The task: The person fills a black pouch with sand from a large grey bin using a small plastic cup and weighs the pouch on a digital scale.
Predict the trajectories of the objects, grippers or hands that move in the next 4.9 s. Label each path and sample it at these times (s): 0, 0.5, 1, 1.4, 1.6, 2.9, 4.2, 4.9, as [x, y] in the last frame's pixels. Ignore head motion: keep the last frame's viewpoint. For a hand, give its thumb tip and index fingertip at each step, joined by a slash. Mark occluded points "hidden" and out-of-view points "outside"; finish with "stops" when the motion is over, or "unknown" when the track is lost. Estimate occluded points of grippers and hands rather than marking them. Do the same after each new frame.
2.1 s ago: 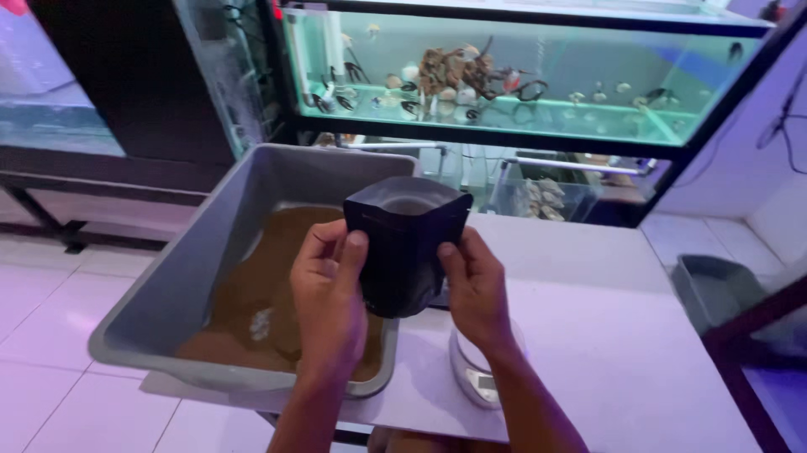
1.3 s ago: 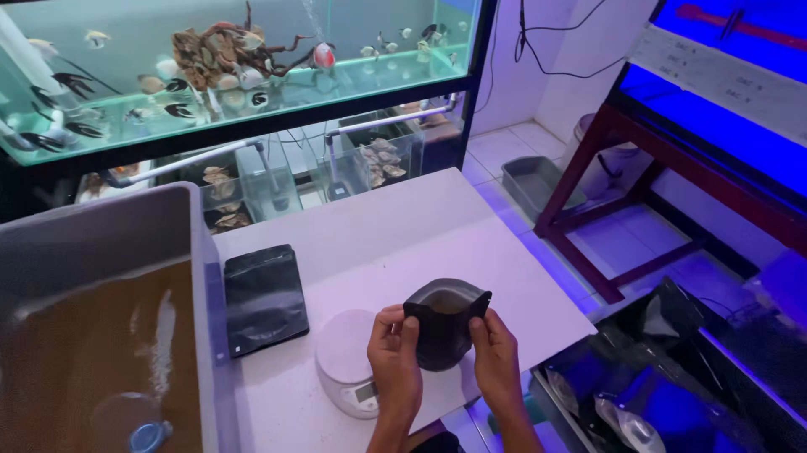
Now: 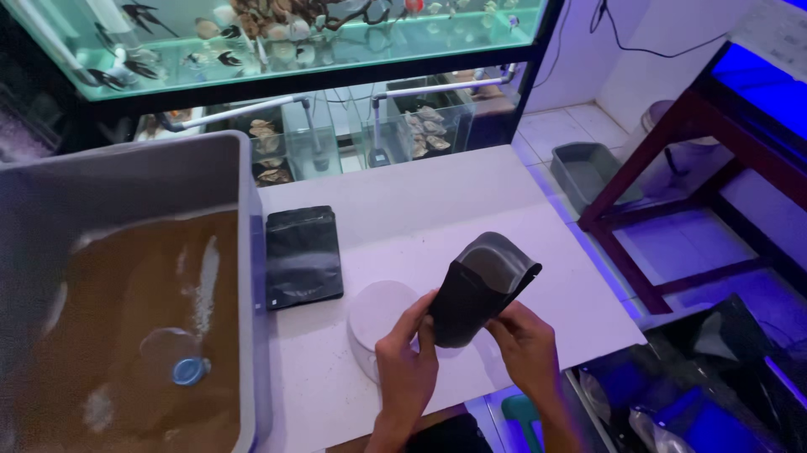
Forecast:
black pouch filled with sand: [480, 289] [391, 291] [391, 294] [393, 293] [391, 292] [290, 311] [290, 297] [396, 287]
left hand: [426, 319]/[433, 292] [352, 329]/[350, 301] [346, 328]/[342, 306] [356, 327]/[352, 305] [358, 324]/[353, 306] [298, 362]/[284, 322] [302, 353]/[274, 323] [352, 318]/[357, 294]
right hand: [483, 321]/[482, 314] [418, 314]/[413, 305] [432, 314]/[425, 295] [425, 318]/[422, 303] [423, 319]/[418, 304] [343, 350]/[372, 271] [348, 334]/[376, 269] [389, 348]/[408, 293]

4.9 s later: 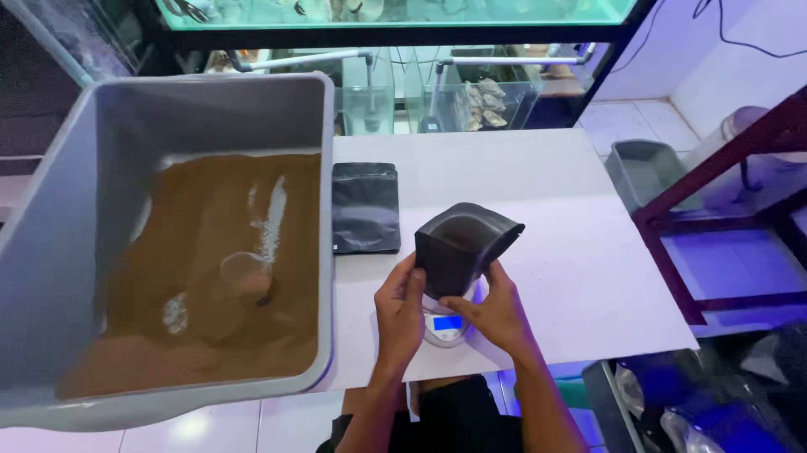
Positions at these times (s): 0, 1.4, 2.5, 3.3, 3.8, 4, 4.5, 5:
black pouch filled with sand: [459, 249] [450, 248] [343, 241] [385, 237] [457, 250] stops
left hand: [415, 271]/[421, 249] [410, 274]/[406, 268] [357, 284]/[349, 255] [370, 272]/[376, 253] [416, 269]/[423, 247] [414, 273]/[414, 245] [407, 274]/[403, 243] [419, 270]/[416, 263]
right hand: [442, 305]/[466, 258] [457, 306]/[483, 257] [391, 288]/[422, 206] [417, 295]/[437, 237] [445, 301]/[464, 256] [450, 294]/[471, 246] [491, 283]/[484, 246] [468, 303]/[474, 257]

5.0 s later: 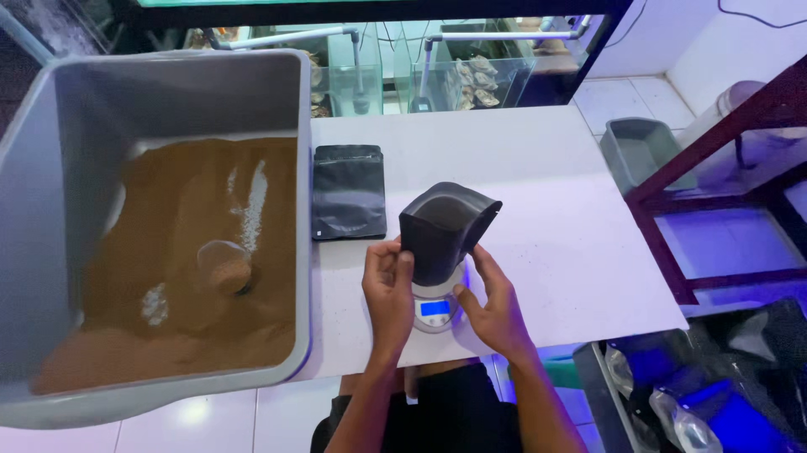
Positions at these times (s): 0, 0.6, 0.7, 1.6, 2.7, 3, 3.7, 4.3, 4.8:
black pouch filled with sand: [443, 233] [368, 233] [358, 233] [322, 230] [453, 229] [449, 236] [446, 235] [449, 238] [520, 257]
left hand: [405, 255]/[402, 248] [353, 275]/[352, 261] [349, 276]/[343, 254] [341, 276]/[329, 240] [404, 253]/[412, 229] [402, 256]/[402, 223] [398, 254]/[392, 227] [407, 253]/[406, 236] [476, 256]/[480, 250]
right hand: [456, 288]/[462, 241] [408, 295]/[460, 222] [402, 294]/[452, 221] [368, 277]/[386, 180] [433, 282]/[458, 228] [438, 284]/[462, 231] [476, 259]/[481, 229] [474, 252]/[472, 241] [542, 274]/[546, 268]

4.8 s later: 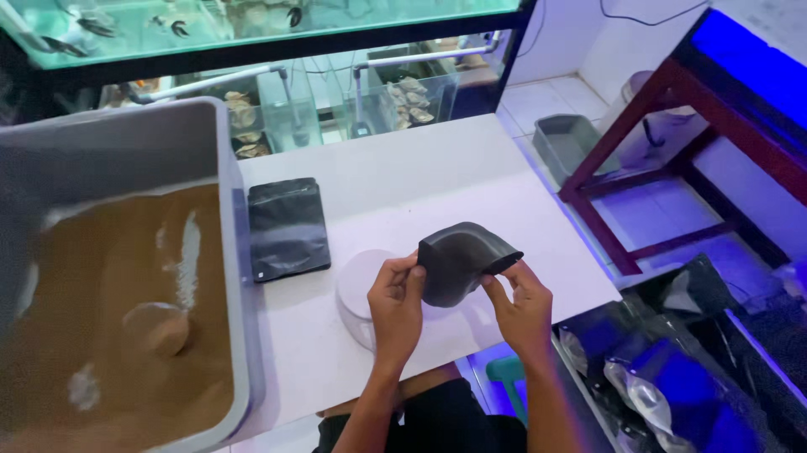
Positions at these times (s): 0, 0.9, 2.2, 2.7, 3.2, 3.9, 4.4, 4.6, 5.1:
black pouch filled with sand: [459, 263] [478, 295] [471, 300] [470, 302] [470, 299] [580, 316] outside outside outside
left hand: [417, 269]/[420, 262] [458, 284]/[460, 264] [470, 287]/[466, 277] [477, 288]/[476, 273] [460, 281]/[461, 272] [553, 276]/[567, 264] outside outside outside
right hand: [481, 275]/[483, 269] [501, 286]/[514, 270] [502, 288]/[503, 281] [487, 286]/[491, 279] [505, 286]/[509, 266] [561, 353]/[642, 330] outside outside outside

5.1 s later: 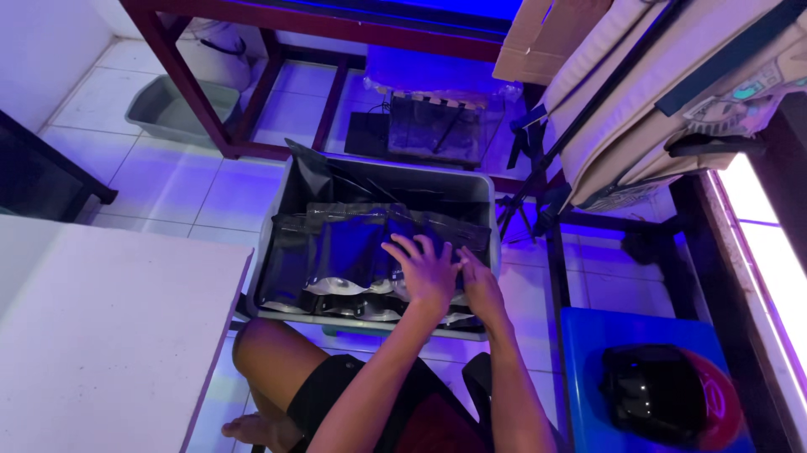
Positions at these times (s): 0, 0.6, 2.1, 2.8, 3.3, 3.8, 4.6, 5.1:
left hand: [461, 265]/[446, 247] [474, 258]/[459, 237] outside outside outside outside outside outside
right hand: [464, 259]/[454, 247] [485, 257]/[478, 239] outside outside outside outside outside outside

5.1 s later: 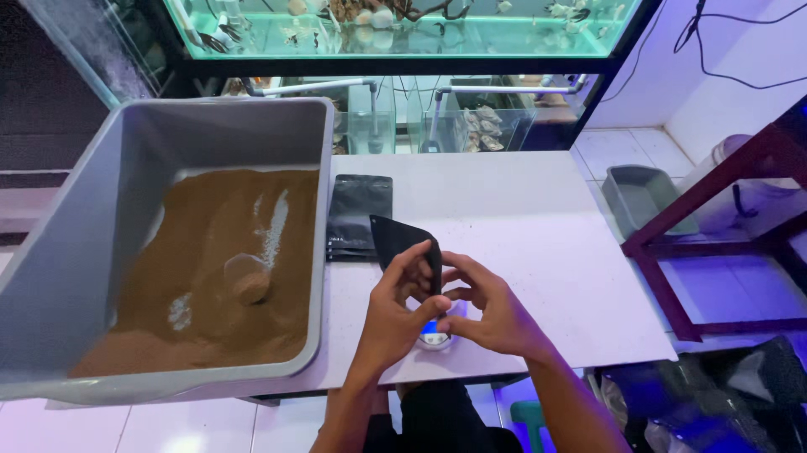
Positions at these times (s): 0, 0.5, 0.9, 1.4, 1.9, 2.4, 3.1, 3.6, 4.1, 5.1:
empty black pouch: [410, 254] [409, 259] [395, 252] [370, 254] [388, 259] [431, 246] [455, 243] [461, 261] [487, 270] [470, 243]
left hand: [451, 298]/[430, 245] [446, 304]/[428, 251] [426, 291]/[424, 251] [416, 303]/[402, 256] [408, 300]/[385, 236] [476, 273]/[487, 252] [441, 283]/[406, 216] [413, 230]/[411, 225] [416, 262]/[407, 264] [384, 236]/[389, 244]
right hand: [435, 322]/[438, 253] [435, 331]/[436, 260] [442, 299]/[433, 261] [426, 296]/[421, 284] [460, 268]/[456, 275] [490, 291]/[485, 300] [502, 301]/[481, 262] [505, 319]/[483, 297] [536, 303]/[528, 293] [527, 283]/[518, 271]

